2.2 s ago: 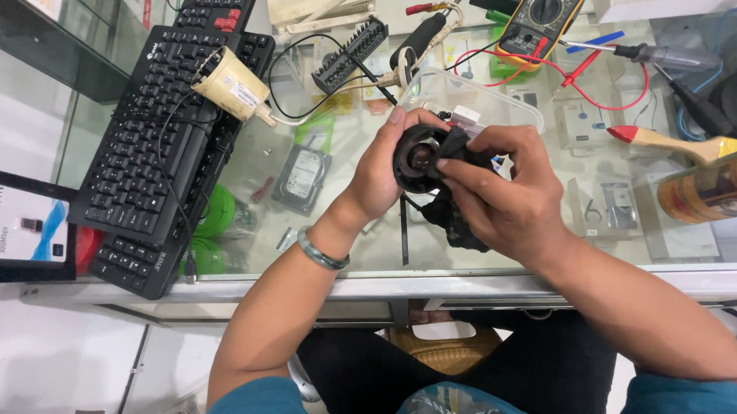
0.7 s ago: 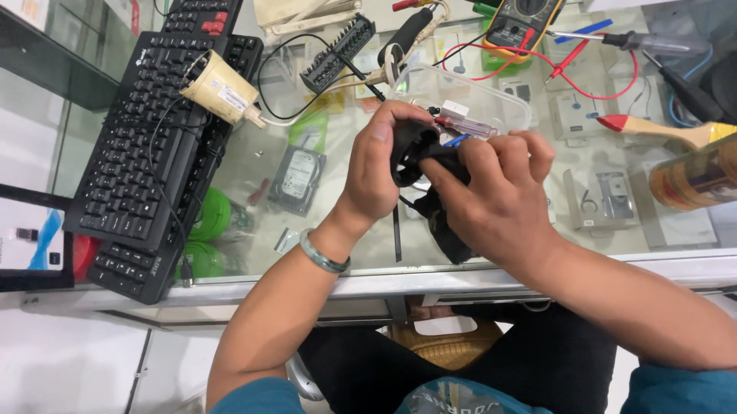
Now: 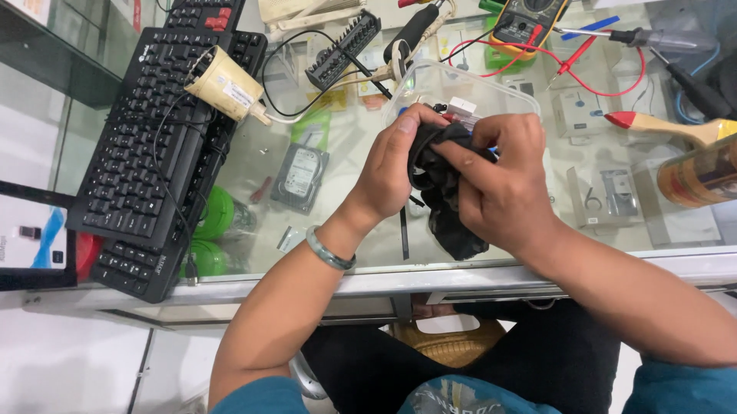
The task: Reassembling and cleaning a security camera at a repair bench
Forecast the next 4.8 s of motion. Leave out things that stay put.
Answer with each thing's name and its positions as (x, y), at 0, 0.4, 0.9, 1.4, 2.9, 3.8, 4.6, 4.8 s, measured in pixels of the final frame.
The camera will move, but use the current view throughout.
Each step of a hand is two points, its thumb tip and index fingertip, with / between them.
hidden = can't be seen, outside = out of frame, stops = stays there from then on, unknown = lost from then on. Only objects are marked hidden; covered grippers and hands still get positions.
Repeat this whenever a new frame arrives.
round black camera lens cover: (424, 152) (425, 160) (421, 150) (419, 153) (427, 141) (426, 152) (406, 137) (412, 146)
black cleaning cloth: (449, 195) (449, 193) (450, 201) (452, 199) (450, 215) (435, 202) stops
left hand: (408, 118)/(447, 131) (408, 115)/(440, 138) (397, 119)/(438, 123) (399, 114)/(439, 129) (396, 143)/(435, 108) (399, 125)/(444, 123) (371, 93)/(426, 104) (386, 108)/(430, 117)
right hand: (475, 155)/(437, 144) (431, 180)/(413, 174) (462, 164)/(423, 169) (464, 159)/(444, 168) (471, 195)/(434, 148) (444, 180)/(436, 179) (459, 161)/(456, 111) (461, 164)/(453, 120)

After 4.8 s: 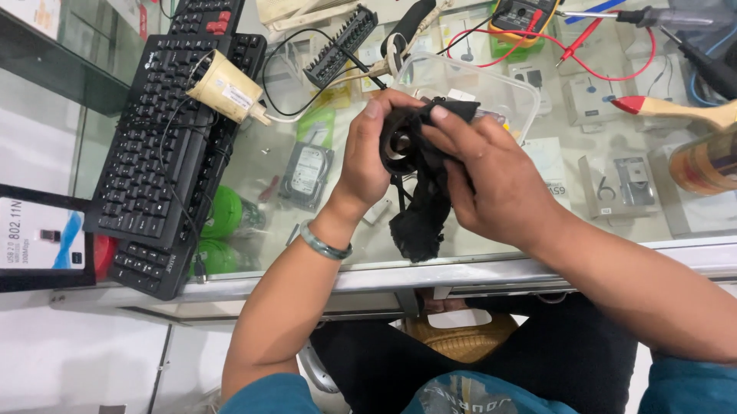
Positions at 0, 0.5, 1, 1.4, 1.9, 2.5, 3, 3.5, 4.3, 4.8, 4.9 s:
round black camera lens cover: (403, 141) (405, 142) (402, 134) (399, 136) (396, 131) (400, 134) (411, 147) (388, 141) (403, 144) (425, 146) (420, 144)
black cleaning cloth: (426, 193) (424, 200) (420, 196) (417, 202) (411, 204) (436, 192) (414, 214) (437, 195) (419, 221) (434, 232) (433, 231)
left hand: (374, 105)/(421, 111) (375, 113)/(418, 112) (369, 102)/(423, 105) (365, 105)/(411, 108) (364, 96)/(417, 107) (364, 90)/(428, 107) (363, 136)/(432, 117) (324, 123)/(405, 109) (335, 138)/(421, 106) (364, 145)/(438, 110) (356, 139)/(431, 110)
right hand: (454, 158)/(440, 115) (449, 171)/(450, 137) (441, 174)/(433, 132) (445, 173)/(420, 135) (419, 159)/(399, 145) (481, 166)/(472, 128) (439, 204)/(415, 170) (495, 179)/(465, 162) (425, 186)/(438, 194) (437, 186)/(439, 203) (439, 185)/(438, 207)

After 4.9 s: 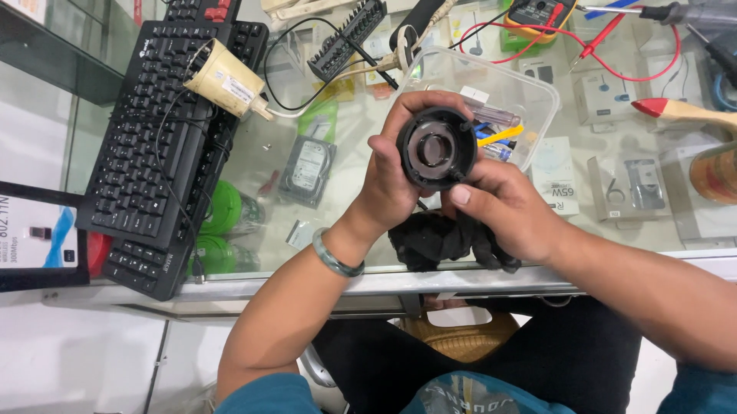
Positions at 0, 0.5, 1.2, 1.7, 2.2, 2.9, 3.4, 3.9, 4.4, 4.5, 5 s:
round black camera lens cover: (438, 148) (440, 144) (449, 147) (451, 144) (407, 125) (431, 129) (424, 134) (435, 141) (441, 146) (430, 138) (410, 96)
black cleaning cloth: (447, 239) (430, 228) (431, 231) (442, 223) (458, 190) (519, 136) (457, 168) (454, 169) (455, 173) (492, 157) (511, 120)
left hand: (373, 145)/(451, 113) (391, 136)/(442, 112) (400, 142)/(453, 113) (408, 135)/(457, 104) (349, 99)/(417, 77) (397, 104)/(454, 98) (377, 98)/(457, 99) (407, 112)/(464, 106) (414, 108)/(474, 117) (390, 94)/(466, 105) (369, 77)/(419, 54)
right hand: (455, 192)/(452, 213) (442, 169)/(460, 157) (444, 181)/(457, 178) (443, 210)/(459, 178) (498, 191)/(488, 178) (576, 93)/(588, 105) (487, 144)/(501, 137) (461, 154)/(464, 131) (486, 151)/(459, 153) (536, 116)/(525, 109) (560, 90)/(583, 38)

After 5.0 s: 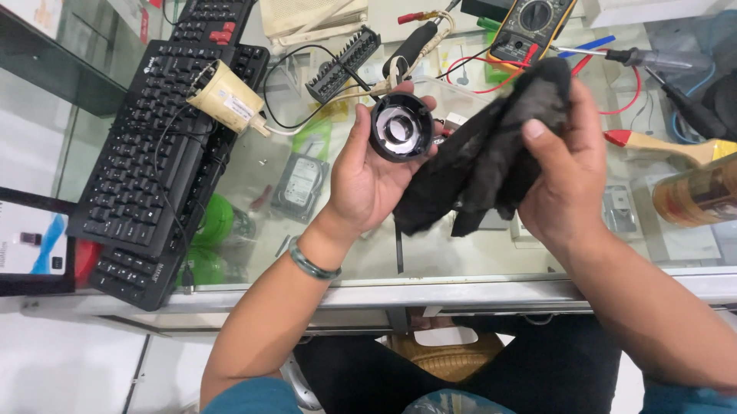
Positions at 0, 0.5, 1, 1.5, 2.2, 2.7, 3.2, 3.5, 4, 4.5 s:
round black camera lens cover: (401, 127) (442, 156) (414, 146) (378, 153) (369, 138) (360, 139) (354, 139) (360, 127) (375, 129) (382, 127)
black cleaning cloth: (489, 152) (487, 161) (591, 118) (546, 169) stops
orange and green aerosol spray can: (700, 193) (700, 193) (700, 193) (700, 193) (503, 249) (649, 193) (512, 175) (469, 147) (471, 158) (467, 171)
left hand: (364, 108)/(410, 90) (420, 148)/(431, 148) (387, 123)/(438, 102) (327, 113)/(409, 124) (321, 104)/(399, 108) (314, 102)/(388, 111) (308, 103)/(381, 109) (316, 97)/(385, 102) (336, 96)/(403, 109) (341, 96)/(403, 104)
right hand: (533, 127)/(552, 83) (460, 163)/(510, 101) (618, 77)/(644, 53) outside (497, 255)/(534, 139) (581, 208)/(699, 154) (470, 167)/(548, 108) (436, 131)/(400, 124) (412, 144)/(361, 129) (403, 154)/(359, 150)

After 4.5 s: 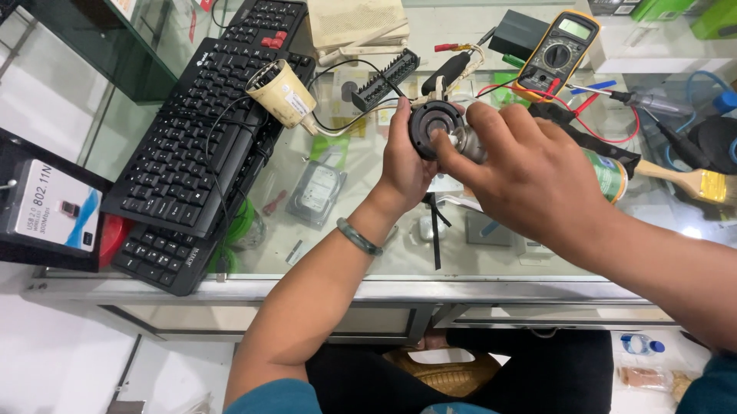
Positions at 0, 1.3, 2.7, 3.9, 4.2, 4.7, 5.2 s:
round black camera lens cover: (436, 129) (421, 127) (481, 175) (474, 170) stops
black cleaning cloth: (582, 136) (582, 136) (586, 177) (603, 179) (607, 180) stops
orange and green aerosol spray can: (541, 159) hidden (707, 189) stops
left hand: (402, 98)/(458, 110) (393, 98)/(448, 110) (463, 135)/(506, 164) (449, 129)/(496, 152) stops

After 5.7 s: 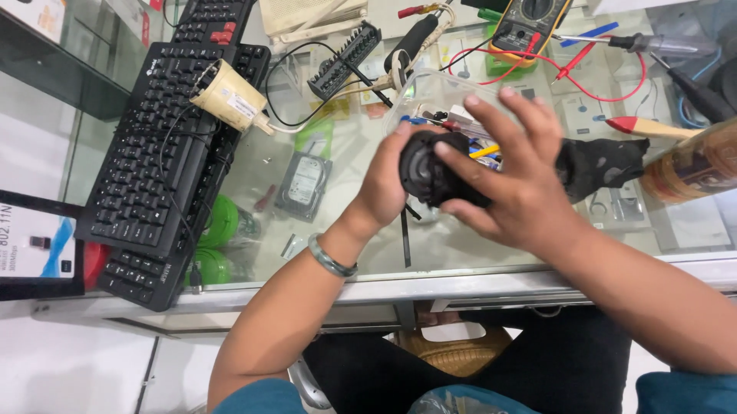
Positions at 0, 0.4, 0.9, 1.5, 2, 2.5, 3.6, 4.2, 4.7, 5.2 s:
round black camera lens cover: (428, 166) (428, 167) (432, 166) (431, 165) (420, 157) (417, 157) (423, 162) (420, 159) (394, 149) (365, 140)
black cleaning cloth: (570, 170) (567, 171) (573, 171) (554, 173) (565, 173) (576, 174) (559, 172) (563, 170) (497, 167) (546, 145)
left hand: (402, 123)/(452, 140) (404, 123)/(452, 138) (408, 124)/(459, 151) (402, 121)/(450, 142) (394, 118)/(442, 134) (391, 118)/(444, 135) (399, 119)/(448, 138) (395, 118)/(442, 134) (360, 112)/(428, 127) (304, 122)/(377, 71)
right hand: (444, 213)/(434, 156) (438, 221)/(431, 163) (445, 215)/(433, 173) (436, 226)/(418, 179) (446, 216)/(429, 179) (456, 206)/(439, 163) (429, 225)/(417, 169) (429, 224)/(419, 166) (504, 142)/(481, 141) (561, 88)/(588, 61)

